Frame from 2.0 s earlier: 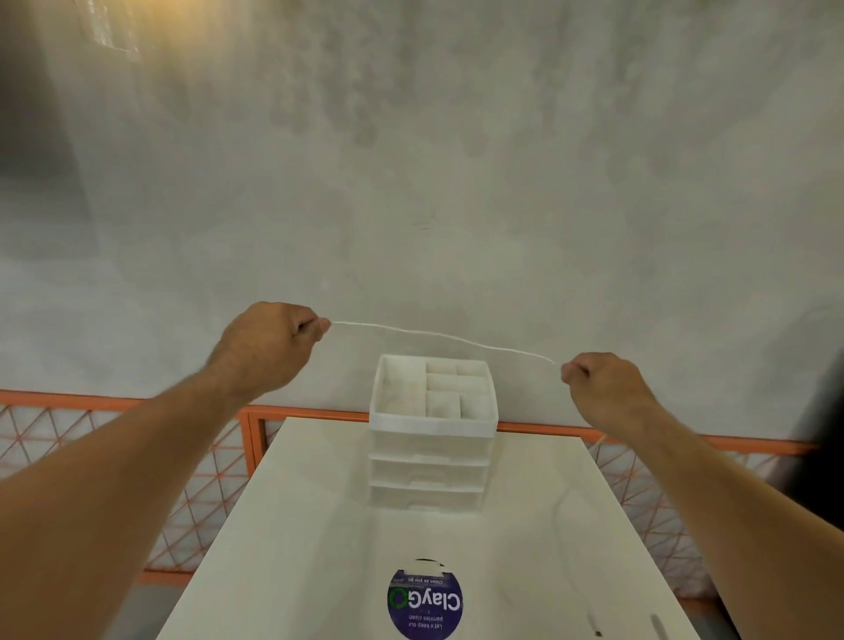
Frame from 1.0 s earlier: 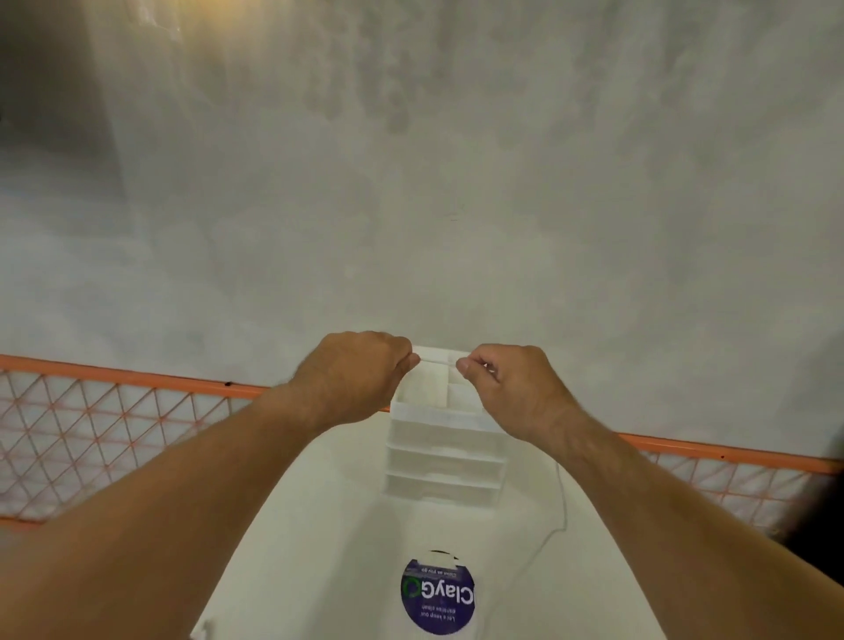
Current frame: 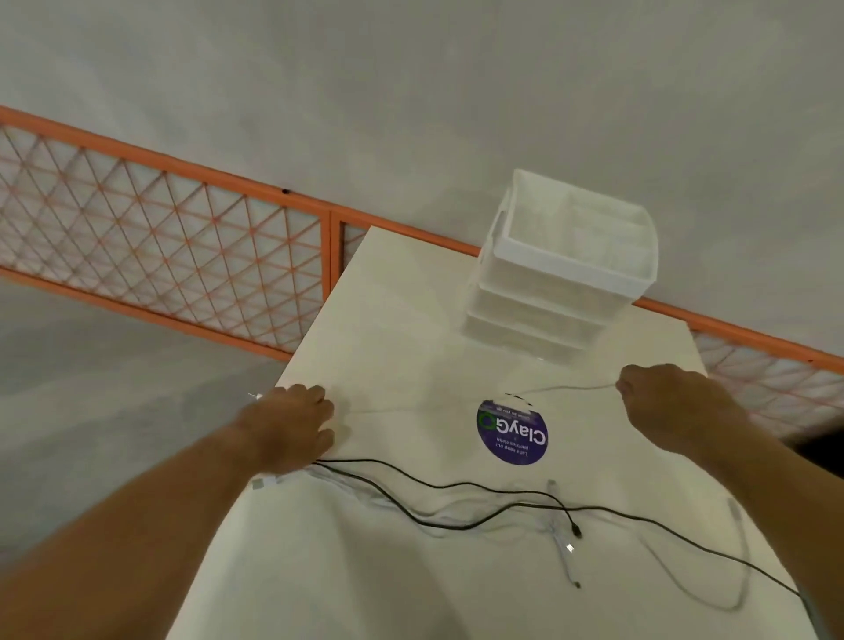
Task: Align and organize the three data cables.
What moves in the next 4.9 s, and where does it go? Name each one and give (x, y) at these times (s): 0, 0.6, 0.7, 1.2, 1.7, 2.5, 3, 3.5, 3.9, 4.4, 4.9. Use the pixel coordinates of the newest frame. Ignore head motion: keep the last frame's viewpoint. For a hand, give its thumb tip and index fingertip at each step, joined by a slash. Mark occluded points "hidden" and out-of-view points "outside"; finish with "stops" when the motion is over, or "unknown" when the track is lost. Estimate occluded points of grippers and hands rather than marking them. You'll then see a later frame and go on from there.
white data cable: (508, 395) (494, 437) (496, 437) (452, 419) (514, 415) hidden hidden hidden hidden hidden hidden
bundle of black and white data cables: (448, 508) (448, 508) (448, 508) (433, 488) (510, 482) (478, 399) (521, 372) (540, 329) (552, 325) (585, 355) (576, 293)
left hand: (336, 424)/(328, 413) (271, 474)/(288, 468) (273, 472)/(287, 465) (313, 454)/(303, 457) (377, 448)/(394, 441) (442, 397)/(425, 409) (515, 367)/(480, 384) (442, 286)/(408, 295) (392, 259)/(366, 272) (557, 257)/(530, 257) (563, 251)/(534, 238)
right hand: (624, 376)/(632, 393) (594, 432)/(591, 445) (587, 441)/(586, 453) (455, 449)/(458, 409) (404, 472)/(412, 448) (499, 405)/(522, 426) (540, 375)/(553, 384) (622, 344)/(620, 350) (681, 350)/(710, 386) (581, 427)/(592, 331) (582, 311)/(558, 328)

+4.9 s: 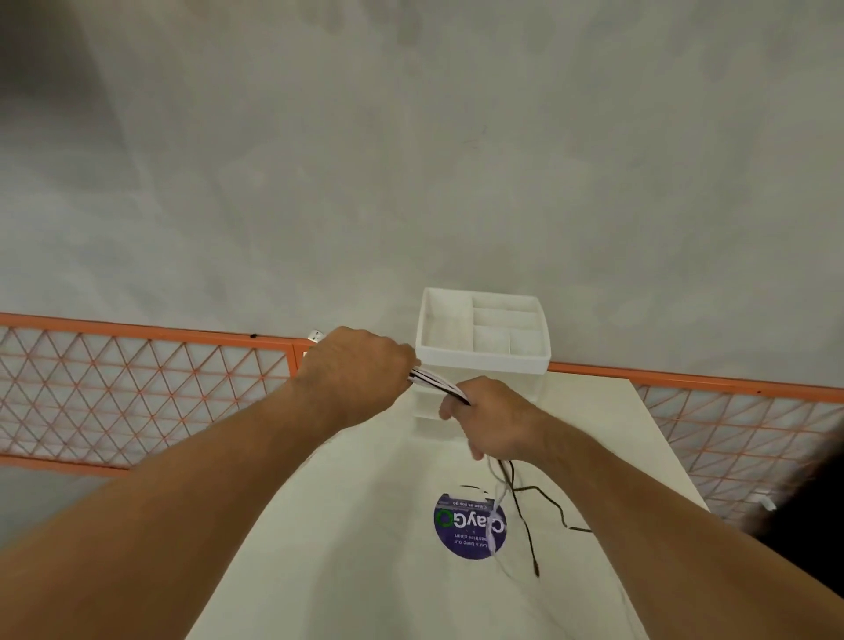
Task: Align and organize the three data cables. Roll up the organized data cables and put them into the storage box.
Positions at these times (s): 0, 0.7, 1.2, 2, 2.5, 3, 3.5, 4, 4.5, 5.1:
bundle of black and white data cables: (448, 388) (448, 369) (454, 380) (454, 406) (444, 396) (452, 386) (437, 393) (460, 395) (466, 403) (368, 394)
left hand: (416, 362)/(401, 354) (322, 351)/(306, 356) (312, 353)/(294, 357) (424, 382)/(421, 381) (397, 383)/(379, 382) (396, 367)/(381, 375) (421, 393)/(400, 402) (483, 416)/(441, 434) (519, 275)/(465, 321) (310, 265)/(328, 299)
right hand: (454, 402)/(441, 420) (549, 374)/(542, 384) (597, 387)/(597, 403) (431, 412)/(432, 417) (463, 403)/(480, 419) (479, 403)/(493, 417) (449, 393)/(465, 411) (461, 372)/(462, 364) (446, 388)/(448, 414) (409, 448)/(444, 476)

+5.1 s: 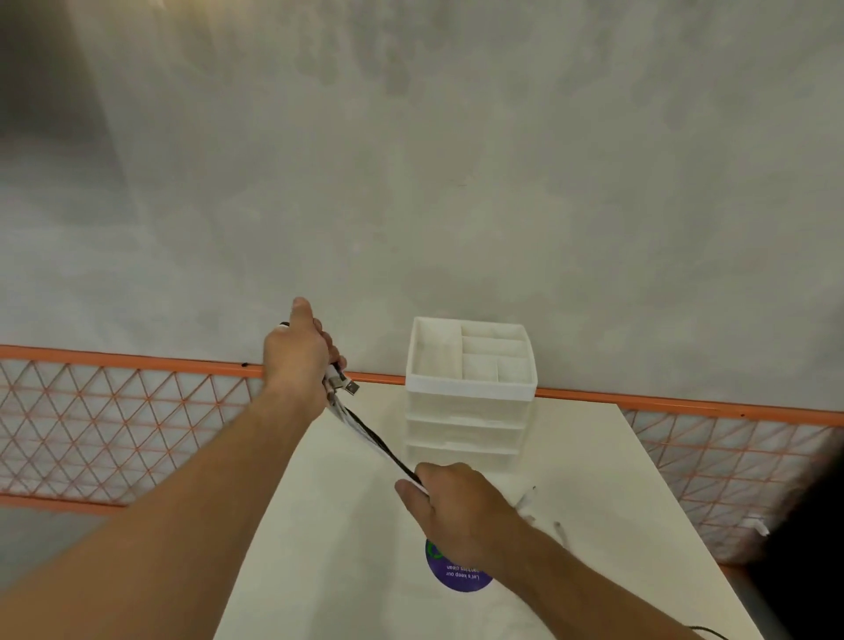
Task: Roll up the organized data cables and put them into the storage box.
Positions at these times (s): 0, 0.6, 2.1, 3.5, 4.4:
bundle of black and white data cables: (359, 425) (449, 441) (409, 430) (429, 363) (430, 432)
left hand: (304, 301)/(321, 333) (456, 391)/(436, 475) (469, 383)/(425, 403) (458, 290)/(445, 325) (460, 401)/(420, 477)
right hand: (398, 478)/(433, 506) (468, 403)/(482, 396) (407, 434)/(420, 453) (424, 405)/(430, 425) (475, 407)/(487, 422)

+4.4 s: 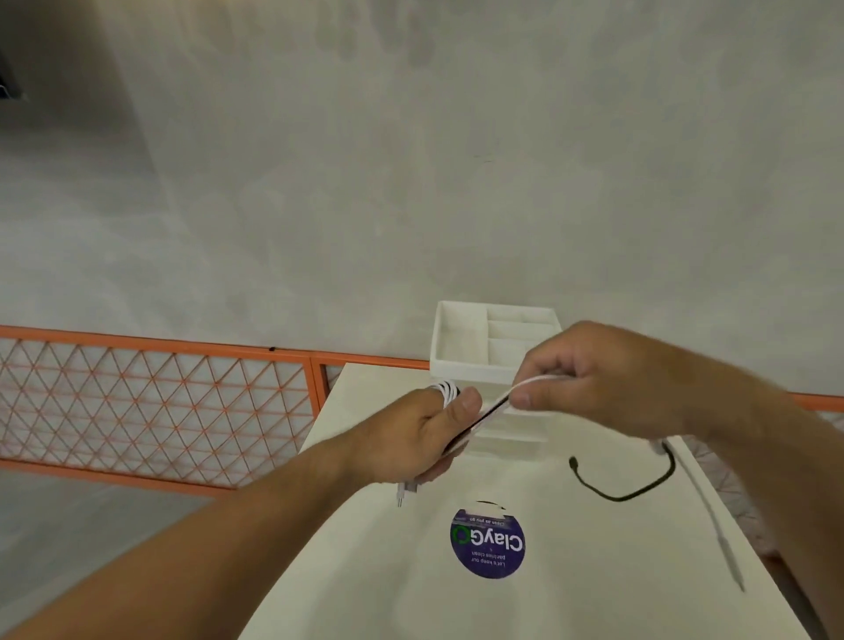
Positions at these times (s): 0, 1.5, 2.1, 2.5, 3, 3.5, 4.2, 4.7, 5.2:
bundle of black and white data cables: (456, 422) (475, 351) (464, 354) (472, 346) (474, 361) (484, 351) (502, 344) (527, 345) (542, 341)
left hand: (488, 390)/(445, 468) (473, 291)/(478, 322) (464, 274)/(462, 315) (441, 276)/(457, 318) (494, 298)/(473, 340) (450, 283)/(447, 346) (451, 311)/(485, 345) (482, 318)/(517, 361) (504, 317)/(529, 345)
right hand: (505, 397)/(516, 413) (499, 338)/(473, 361) (483, 342)/(457, 361) (496, 325)/(479, 339) (478, 314)/(478, 347) (529, 308)/(475, 318) (484, 332)/(487, 324) (507, 310)/(511, 325) (528, 302)/(538, 316)

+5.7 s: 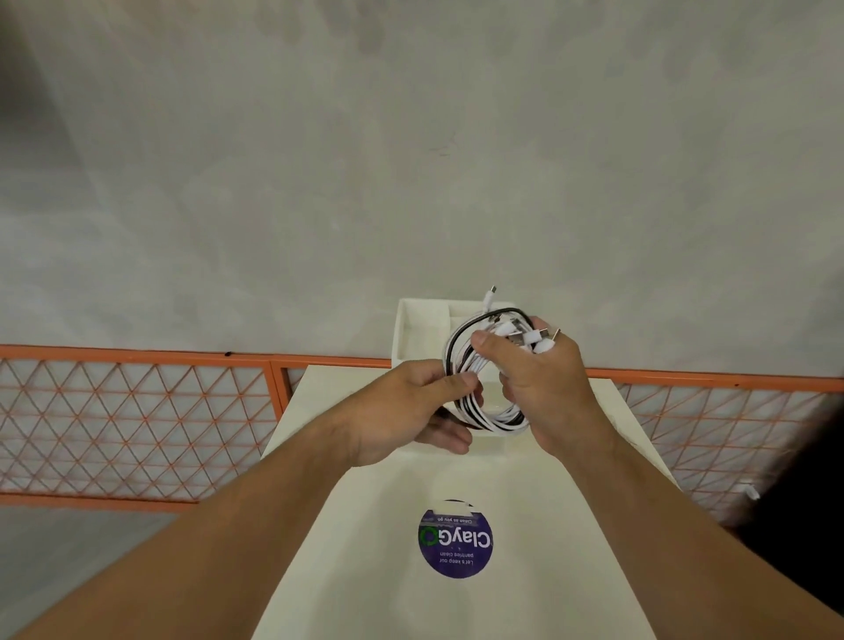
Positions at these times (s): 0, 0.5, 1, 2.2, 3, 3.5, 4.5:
bundle of black and white data cables: (491, 367) (464, 415) (451, 442) (457, 410) (459, 455) (449, 442) (454, 394)
translucent plastic drawer: (455, 385) (455, 385) (455, 385) (455, 385) (455, 401) stops
left hand: (477, 373)/(481, 397) (449, 415)/(446, 437) (433, 442)/(435, 447) (441, 399)/(427, 350) (438, 443)/(443, 417) (430, 433)/(437, 429) (433, 379)/(431, 390)
right hand: (477, 336)/(498, 343) (441, 387)/(456, 385) (430, 416)/(438, 422) (448, 386)/(453, 392) (453, 427)/(459, 437) (444, 412)/(452, 415) (458, 363)/(470, 363)

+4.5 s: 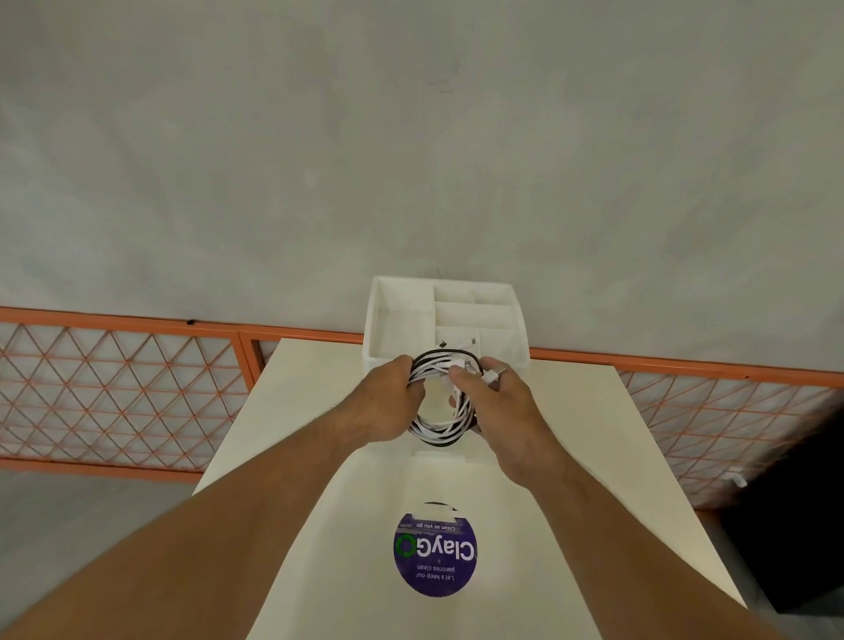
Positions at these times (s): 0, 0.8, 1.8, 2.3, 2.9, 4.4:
bundle of black and white data cables: (442, 396) (469, 383) (455, 419) (457, 408) (449, 395) (449, 395)
translucent plastic drawer: (440, 414) (440, 414) (440, 414) (440, 414) (448, 411) (446, 392)
left hand: (417, 376)/(414, 390) (452, 368)/(446, 363) (421, 426)/(431, 417) (424, 390)/(431, 387) (436, 431)/(437, 417) (396, 402)/(405, 371)
right hand: (449, 362)/(463, 357) (470, 400)/(487, 359) (471, 421)/(477, 413) (479, 411)/(491, 411) (469, 435)/(467, 417) (470, 383)/(473, 354)

